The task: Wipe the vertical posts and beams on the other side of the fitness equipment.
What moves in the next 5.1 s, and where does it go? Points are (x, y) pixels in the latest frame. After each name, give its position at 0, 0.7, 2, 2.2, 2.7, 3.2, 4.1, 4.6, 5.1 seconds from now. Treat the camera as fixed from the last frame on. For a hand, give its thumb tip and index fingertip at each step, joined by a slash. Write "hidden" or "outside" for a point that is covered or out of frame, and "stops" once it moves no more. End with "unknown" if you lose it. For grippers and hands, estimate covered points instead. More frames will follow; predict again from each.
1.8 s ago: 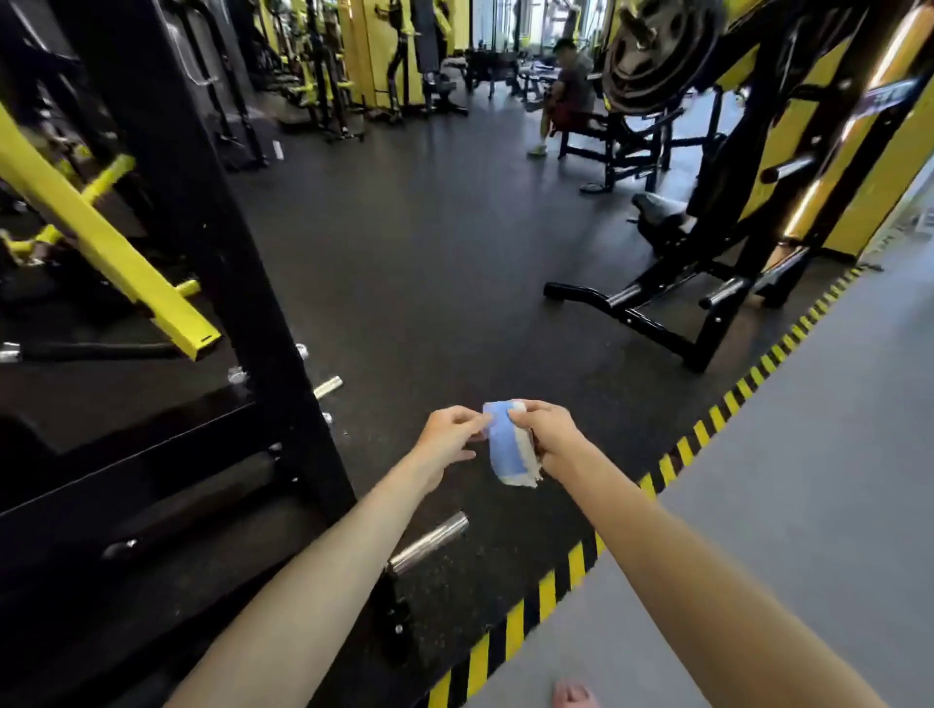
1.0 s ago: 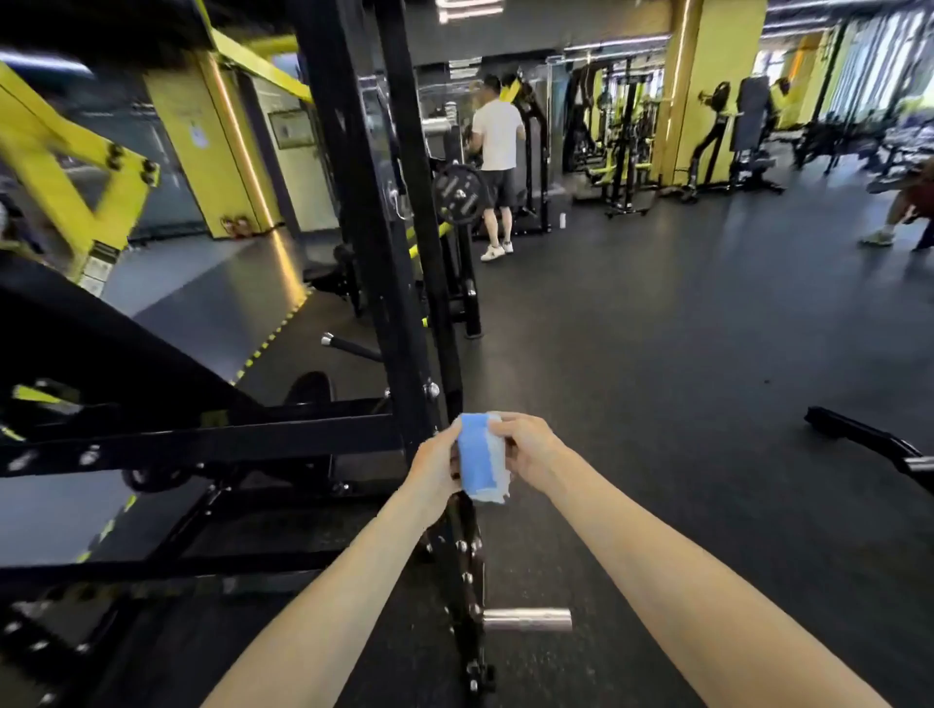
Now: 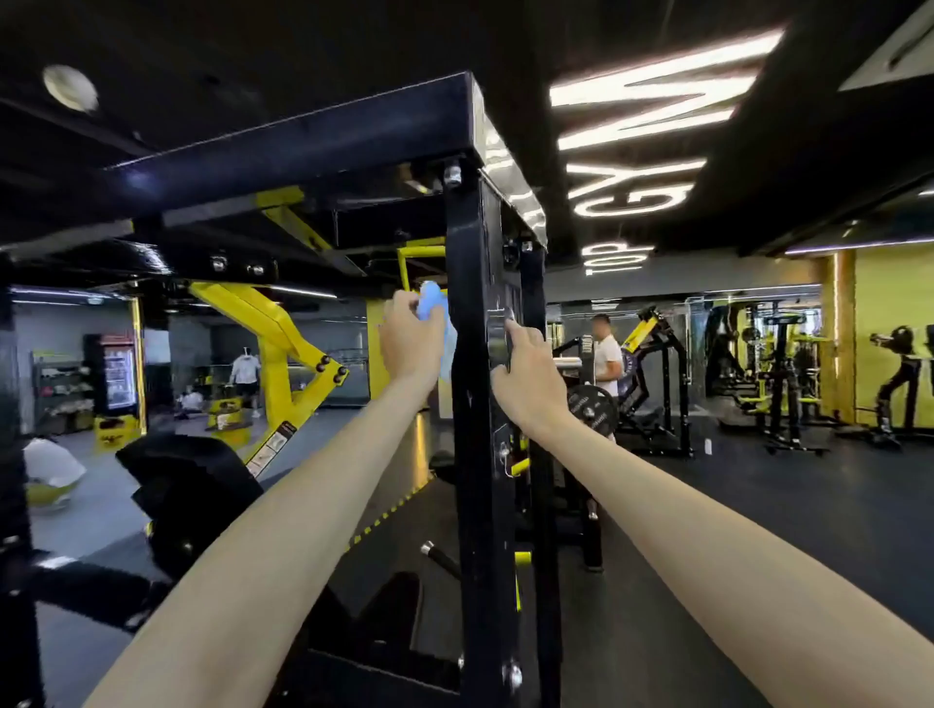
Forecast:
blue and white cloth: (436, 321) (467, 305) (482, 232) (475, 201) (479, 274) (475, 317) (473, 371) (463, 360) (466, 351)
left hand: (430, 311)/(427, 311) (458, 314)/(460, 311) (452, 253)/(473, 226) (450, 230)/(464, 199) (448, 292)/(469, 266) (440, 335)/(466, 314) (438, 392)/(466, 374) (443, 385)/(461, 367) (445, 379)/(461, 358)
right hand: (505, 366)/(508, 320) (487, 348)/(492, 304) (486, 348)/(495, 297) (486, 348)/(496, 299) (487, 350)/(497, 300) (491, 353)/(487, 308) (512, 395)/(495, 341) (511, 411)/(495, 341) (509, 412)/(498, 344)

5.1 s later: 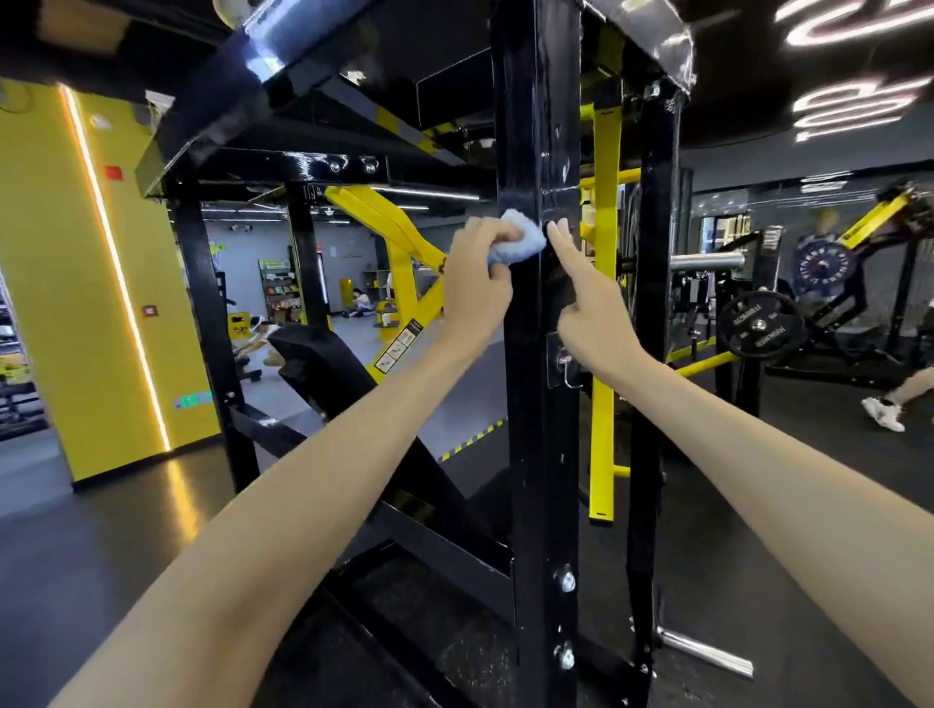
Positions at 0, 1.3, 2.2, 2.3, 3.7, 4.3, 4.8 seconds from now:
blue and white cloth: (517, 238) (512, 194) (486, 333) (494, 326) (367, 398) (291, 501) (334, 447)
left hand: (489, 274)/(510, 248) (494, 213)/(510, 194) (496, 307)/(504, 293) (493, 309)/(505, 304) (358, 369)/(380, 365) (307, 432)/(296, 466) (318, 389)/(338, 411)
right hand: (568, 315)/(559, 229) (581, 295)/(559, 228) (504, 274)/(501, 284) (511, 264)/(511, 278) (396, 379)/(381, 342) (396, 430)/(383, 435) (373, 447)/(354, 443)

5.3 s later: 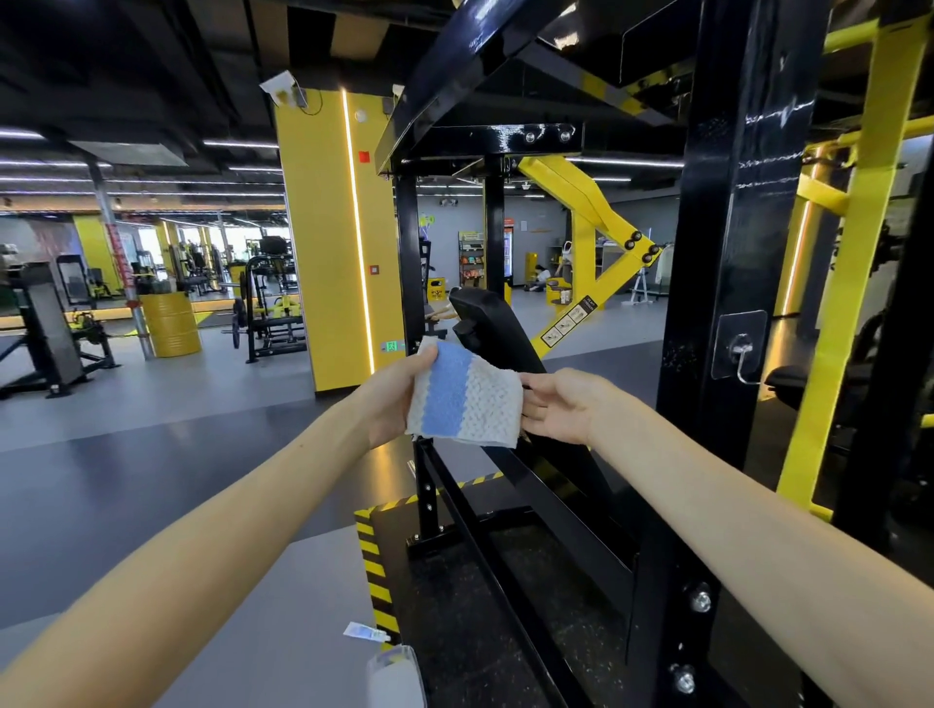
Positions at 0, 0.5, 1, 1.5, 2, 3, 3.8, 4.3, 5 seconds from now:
blue and white cloth: (463, 397) (450, 402) (437, 415) (481, 417) (482, 409) (514, 451) (458, 458) (480, 464) (493, 460)
left hand: (440, 346)/(460, 369) (427, 353)/(447, 375) (437, 367)/(449, 386) (467, 378)/(481, 384) (471, 363)/(483, 369) (493, 408)/(500, 409) (388, 405)/(409, 405) (470, 418)/(485, 411) (486, 409)/(499, 410)
right hand: (523, 396)/(508, 383) (505, 412)/(482, 384) (493, 399)/(496, 385) (484, 413)/(483, 386) (507, 391)/(498, 391) (508, 415)/(520, 395) (533, 423)/(517, 434) (507, 398)/(527, 408) (502, 418)/(503, 358)

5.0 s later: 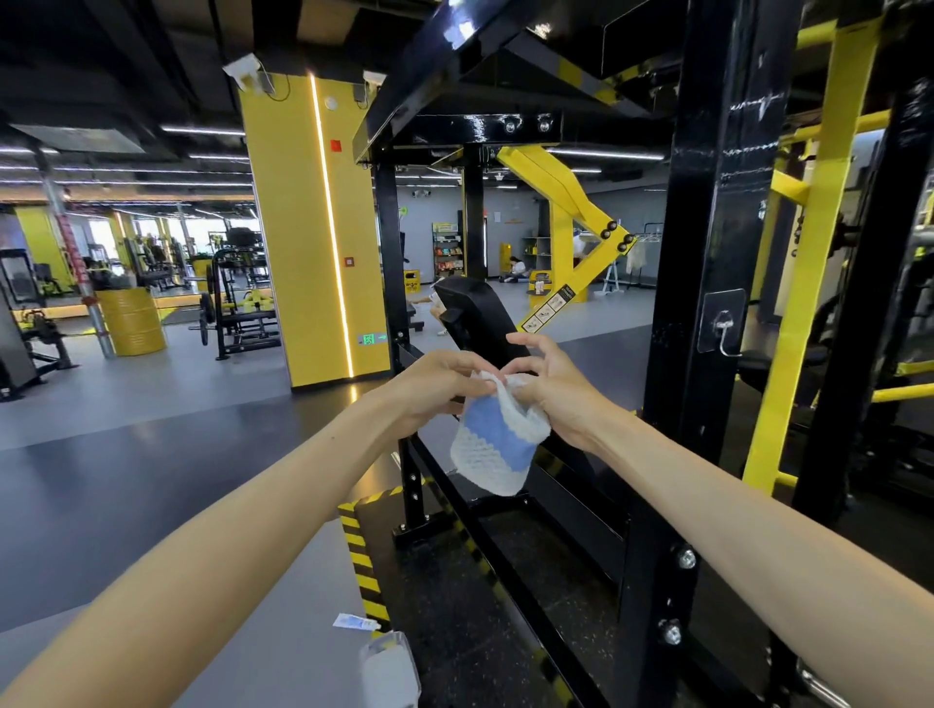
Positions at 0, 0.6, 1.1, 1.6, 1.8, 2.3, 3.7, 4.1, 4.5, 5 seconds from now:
blue and white cloth: (498, 435) (482, 416) (482, 430) (482, 387) (488, 385) (539, 375) (704, 121) (714, 76) (705, 17) (676, 267)
left hand: (491, 387)/(503, 387) (460, 365)/(481, 360) (453, 418)/(444, 396) (439, 385)/(449, 374) (437, 383)/(446, 382) (542, 365)/(543, 373) (721, 117)/(738, 117) (729, 77)/(747, 68) (719, 12)/(725, 9) (690, 265)/(686, 265)
right hand: (505, 395)/(504, 340) (524, 378)/(523, 385) (501, 403)/(515, 380) (526, 383)/(508, 375) (541, 374)/(522, 365) (601, 309)/(568, 316) (729, 299)/(730, 203) (724, 305)/(735, 205) (735, 298)/(732, 206) (708, 380)/(731, 318)

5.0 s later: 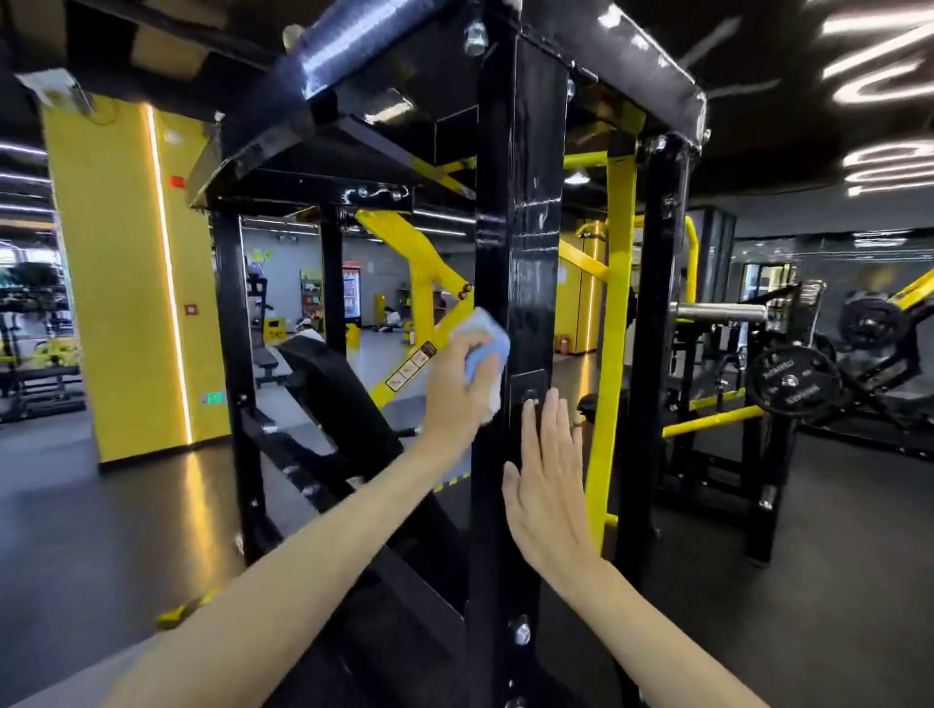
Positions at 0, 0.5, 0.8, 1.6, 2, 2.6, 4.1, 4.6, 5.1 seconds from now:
blue and white cloth: (485, 355) (476, 494) (470, 384) (469, 461) (477, 557) (470, 489) (469, 431) (488, 502) (452, 687)
left hand: (495, 354)/(493, 352) (485, 488)/(489, 482) (481, 384)/(486, 377) (481, 459)/(484, 452) (489, 560)/(495, 560) (477, 497)/(476, 486) (478, 454)/(448, 420) (508, 541)/(484, 495) (438, 686)/(446, 669)
right hand: (519, 461)/(535, 400) (510, 537)/(528, 477) (518, 553)/(522, 477) (524, 583)/(523, 482) (530, 579)/(520, 481) (516, 665)/(524, 570) (539, 702)/(517, 586) outside/(503, 601) outside/(525, 632)

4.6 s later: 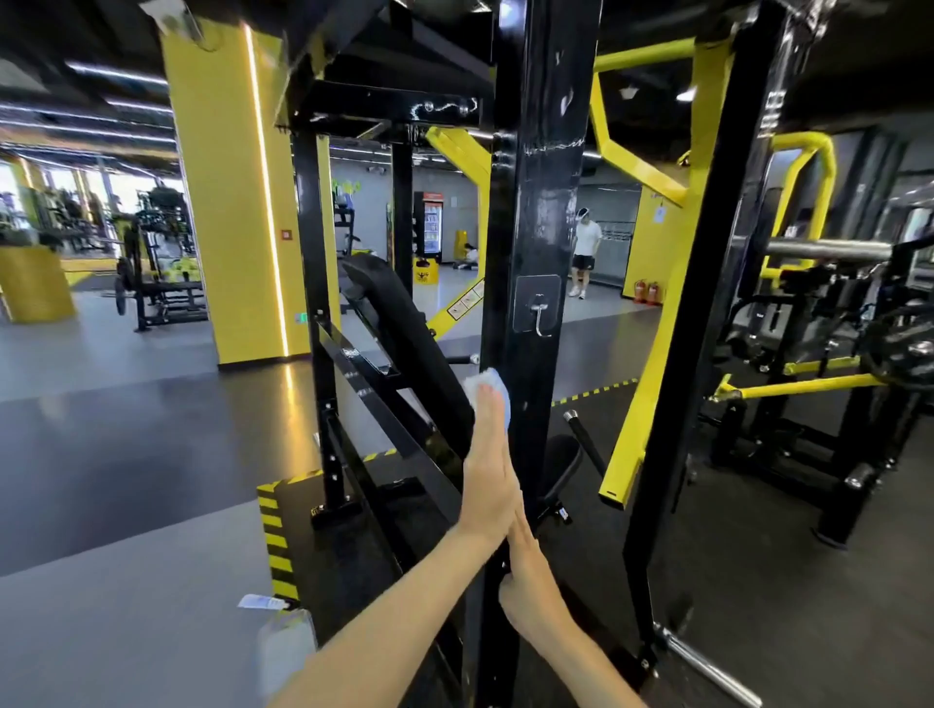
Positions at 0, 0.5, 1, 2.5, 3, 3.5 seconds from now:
blue and white cloth: (489, 394) (450, 549) (476, 283) (461, 557) (466, 546) (476, 658)
left hand: (504, 431)/(486, 387) (437, 544)/(448, 535) (507, 316)/(502, 271) (485, 576)/(462, 536) (497, 581)/(464, 538) (468, 664)/(464, 619)
right hand: (506, 577)/(501, 487) (520, 600)/(519, 517) (505, 555)/(515, 480) (524, 656)/(538, 582) unknown

